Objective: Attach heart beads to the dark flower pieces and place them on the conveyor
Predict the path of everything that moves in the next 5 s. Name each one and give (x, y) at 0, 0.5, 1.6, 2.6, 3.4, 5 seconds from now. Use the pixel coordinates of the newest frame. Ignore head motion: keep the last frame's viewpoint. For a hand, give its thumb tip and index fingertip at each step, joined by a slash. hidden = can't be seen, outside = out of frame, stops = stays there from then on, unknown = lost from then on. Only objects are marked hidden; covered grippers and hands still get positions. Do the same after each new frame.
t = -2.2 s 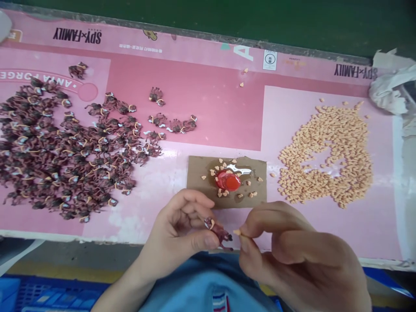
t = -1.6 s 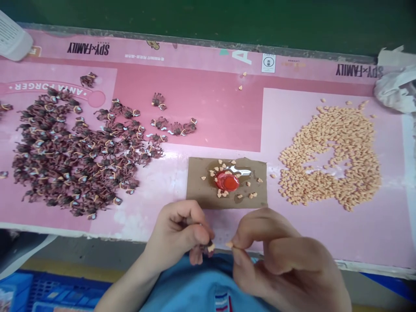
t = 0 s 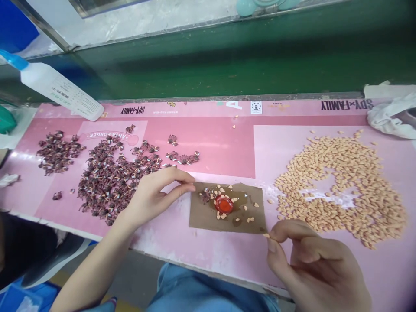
dark flower piece: (206, 195) (206, 195) (184, 209) (191, 211) (189, 210) (175, 215)
peach heart bead: (266, 236) (270, 235) (275, 234) stops
left hand: (191, 183)/(191, 185) (178, 210)/(185, 209) (189, 205)/(195, 209) (180, 203)/(203, 203) (193, 205)/(202, 199) (195, 220)/(189, 215)
right hand: (268, 238)/(299, 267) (265, 239)/(300, 263) (266, 238)/(309, 268) (267, 238)/(313, 266) stops

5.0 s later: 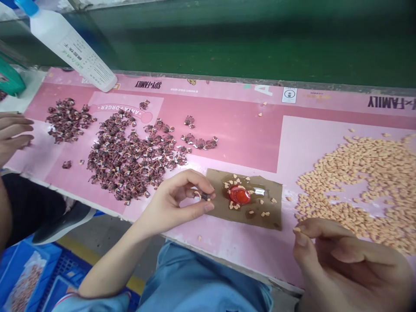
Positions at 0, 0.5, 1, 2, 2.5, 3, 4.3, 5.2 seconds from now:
dark flower piece: (202, 195) (200, 192) (199, 162) outside stops
dark flower piece: (200, 144) (200, 144) (200, 144) (203, 139) (193, 160) (192, 193) (224, 221) (218, 74)
peach heart bead: (297, 230) (297, 230) (294, 227) (288, 222) (263, 209) (254, 200) (230, 227) hidden
left hand: (212, 205)/(209, 199) (202, 196)/(194, 205) (204, 163)/(203, 162) (207, 138)/(206, 136) (193, 161)/(193, 163) (196, 196)/(208, 190) (225, 221)/(231, 210) (212, 78)/(214, 77)

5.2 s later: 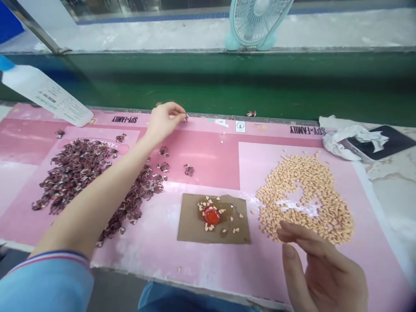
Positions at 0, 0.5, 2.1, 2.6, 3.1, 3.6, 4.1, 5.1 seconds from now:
dark flower piece: (185, 116) (314, 110) stops
dark flower piece: (164, 152) (164, 152) (183, 224) (208, 280) (206, 277) (202, 258) (203, 256) (207, 280)
peach heart bead: hidden hidden (192, 222) (220, 282) (214, 277) (210, 258) hidden hidden
left hand: (181, 118)/(183, 116) (176, 146)/(175, 146) (173, 221)/(163, 242) (204, 278)/(208, 260) (203, 276)/(211, 273) (199, 258)/(198, 261) (204, 255)/(202, 257) (204, 279)/(207, 275)
right hand: (282, 245)/(292, 246) (321, 259)/(335, 277) unknown

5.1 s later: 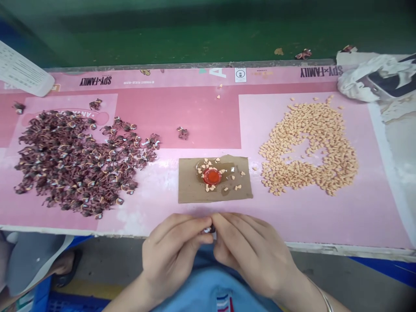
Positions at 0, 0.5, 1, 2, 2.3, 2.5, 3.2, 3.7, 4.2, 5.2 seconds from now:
dark flower piece: (210, 231) (225, 281) (248, 303) (248, 274) (258, 290) outside (208, 276) (157, 274) (230, 265) (177, 193)
peach heart bead: hidden hidden hidden hidden (215, 236) (224, 246) (287, 220) (283, 216) (237, 245) (219, 176)
left hand: (206, 230)/(210, 227) (209, 241)/(216, 250) (208, 245)/(215, 250) (213, 239)/(219, 238) (217, 248)/(224, 251) (224, 253)/(224, 251) (189, 249)/(195, 250) (147, 253)/(153, 259) (225, 234)/(236, 239) (189, 206)/(195, 194)
right hand: (219, 235)/(208, 218) (227, 246)/(209, 247) (227, 251)/(213, 250) (207, 235)/(208, 237) (211, 241)/(211, 248) (227, 254)/(224, 265) (317, 217)/(302, 205) (286, 221)/(281, 219) (239, 239)/(259, 257) (229, 179)/(236, 188)

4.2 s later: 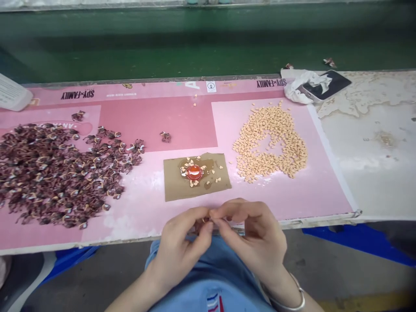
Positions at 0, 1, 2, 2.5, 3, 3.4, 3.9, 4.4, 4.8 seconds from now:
dark flower piece: (200, 224) (171, 195) (175, 195) (175, 192) (182, 184) (141, 76) (139, 79) (145, 78) (145, 78)
dark flower piece: (165, 137) (165, 137) (165, 137) (165, 137) (165, 137) (165, 137) (165, 137) (155, 145) (145, 175)
peach heart bead: (211, 218) (198, 168) (179, 192) (176, 186) (184, 180) (145, 74) (145, 78) hidden hidden
left hand: (207, 218)/(216, 220) (174, 199)/(179, 188) (176, 196)/(179, 193) (178, 193)/(173, 189) (179, 193)/(179, 188) (142, 81)/(144, 80) (143, 85)/(145, 85) (160, 144)/(157, 148) (147, 181)/(158, 165)
right hand: (217, 219)/(231, 227) (208, 172)/(213, 177) (192, 196)/(210, 209) (191, 200)/(187, 220) (219, 185)/(224, 184) (281, 175)/(285, 180) (293, 182)/(294, 186) (269, 186)/(273, 188) (262, 177)/(258, 181)

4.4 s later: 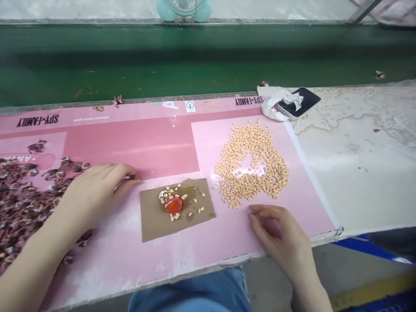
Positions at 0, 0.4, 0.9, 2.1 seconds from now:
dark flower piece: (129, 178) (107, 229) (156, 252) (135, 234)
peach heart bead: hidden (237, 204) (174, 243) (181, 208)
left hand: (135, 176)/(133, 179) (114, 231)/(125, 214) (167, 240)/(172, 251) (147, 236)/(151, 221)
right hand: (253, 213)/(257, 216) (245, 204)/(242, 208) (182, 241)/(187, 263) (187, 210)/(186, 225)

